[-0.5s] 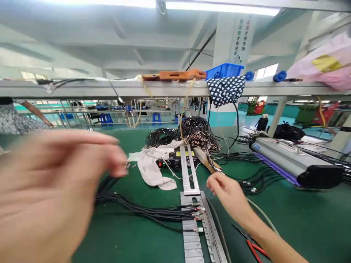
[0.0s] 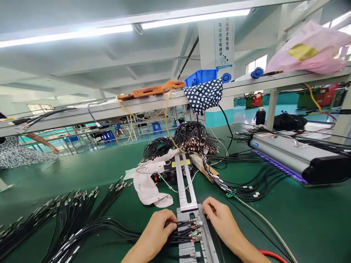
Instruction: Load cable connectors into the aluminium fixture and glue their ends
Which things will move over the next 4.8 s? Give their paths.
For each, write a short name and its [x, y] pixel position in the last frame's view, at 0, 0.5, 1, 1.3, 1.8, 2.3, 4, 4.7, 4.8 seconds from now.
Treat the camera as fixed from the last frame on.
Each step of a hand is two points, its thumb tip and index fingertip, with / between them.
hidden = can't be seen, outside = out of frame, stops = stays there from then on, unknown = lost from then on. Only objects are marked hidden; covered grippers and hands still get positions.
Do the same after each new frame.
bundle of black cables with metal connectors: [116, 229] [120, 232] [123, 231] [123, 231] [123, 230] [123, 231] [120, 234] [122, 231] [123, 230]
left hand: [175, 225]/[176, 227] [174, 215]/[172, 229] [175, 219]/[174, 230] [175, 220]/[174, 232] [175, 220]/[177, 231] [177, 222]/[180, 227] [177, 239]/[179, 233] [178, 230]/[178, 237] [178, 227]/[179, 234]
right hand: [204, 203]/[205, 214] [197, 219]/[199, 231] [202, 209]/[201, 219] [202, 208]/[202, 218] [201, 208]/[202, 219] [197, 211]/[195, 219] [197, 220]/[193, 212] [200, 209]/[199, 216] [202, 207]/[203, 215]

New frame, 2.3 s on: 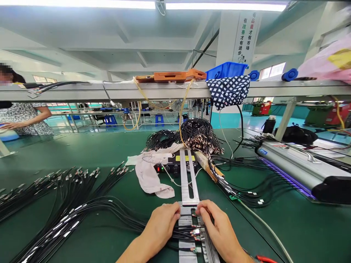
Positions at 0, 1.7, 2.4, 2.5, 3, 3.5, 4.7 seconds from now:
left hand: [177, 213]/[179, 219] [176, 229]/[178, 224] [179, 221]/[178, 227] [178, 218]/[179, 225] [177, 214]/[179, 223] [177, 219]/[182, 226] [174, 234]/[174, 235]
right hand: [202, 207]/[197, 214] [200, 215]/[195, 206] [205, 205]/[201, 211] [207, 203]/[205, 211] [207, 203]/[206, 211] [205, 209]/[203, 214] [203, 205]/[199, 205]

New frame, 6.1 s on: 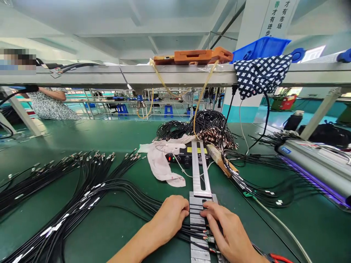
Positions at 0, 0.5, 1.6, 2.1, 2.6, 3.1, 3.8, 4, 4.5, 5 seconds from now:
left hand: [185, 211]/[187, 218] [185, 211]/[189, 216] [189, 212]/[189, 221] [190, 216]/[194, 221] [193, 217]/[196, 225] [187, 232]/[189, 232] [189, 215]/[189, 222] [189, 215]/[191, 223] [191, 217]/[191, 225] [188, 221]/[193, 226]
right hand: [210, 215]/[203, 206] [211, 220]/[201, 213] [226, 195]/[221, 197] [220, 203]/[215, 206] [208, 227]/[198, 218] [214, 210]/[207, 206] [220, 203]/[215, 206] [218, 209]/[214, 212] [218, 220]/[210, 213] [212, 225]/[203, 218]

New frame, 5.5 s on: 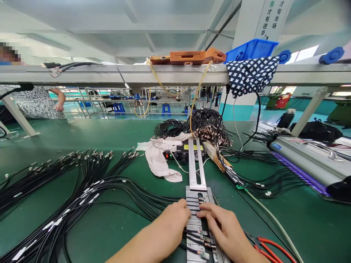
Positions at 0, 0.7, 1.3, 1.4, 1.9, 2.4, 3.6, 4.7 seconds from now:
left hand: [182, 223]/[191, 226] [183, 214]/[184, 220] [185, 214]/[186, 221] [185, 215]/[186, 222] [185, 216]/[190, 223] [179, 232]/[187, 229] [187, 219]/[192, 225] [180, 236]/[192, 233]
right hand: [206, 213]/[197, 208] [214, 194]/[210, 196] [215, 198]/[211, 200] [214, 200]/[209, 201] [202, 218]/[200, 210] [201, 218]/[200, 211] [207, 201]/[205, 207] [200, 227]/[203, 213]

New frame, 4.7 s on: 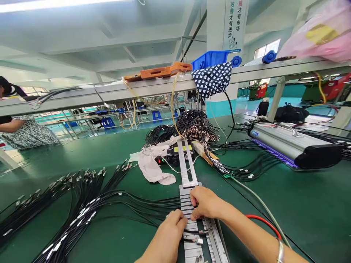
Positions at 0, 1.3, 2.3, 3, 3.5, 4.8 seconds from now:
left hand: [177, 233]/[188, 228] [176, 220]/[181, 229] [179, 219]/[187, 227] [180, 224]/[187, 227] [182, 225]/[189, 233] [178, 225]/[179, 236]
right hand: [194, 220]/[195, 208] [197, 200]/[198, 206] [205, 215]/[197, 211] [204, 205]/[199, 206] [199, 234]/[185, 225] [206, 201]/[204, 207]

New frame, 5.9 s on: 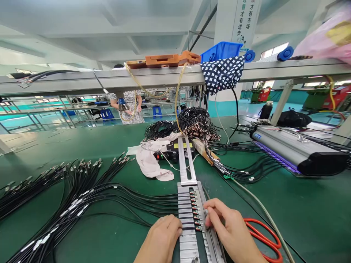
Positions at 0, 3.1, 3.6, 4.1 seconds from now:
bundle of black cables with metal connectors: [124, 194] [122, 205] stops
right hand: [208, 208]/[202, 213] [201, 219]/[199, 221] unknown

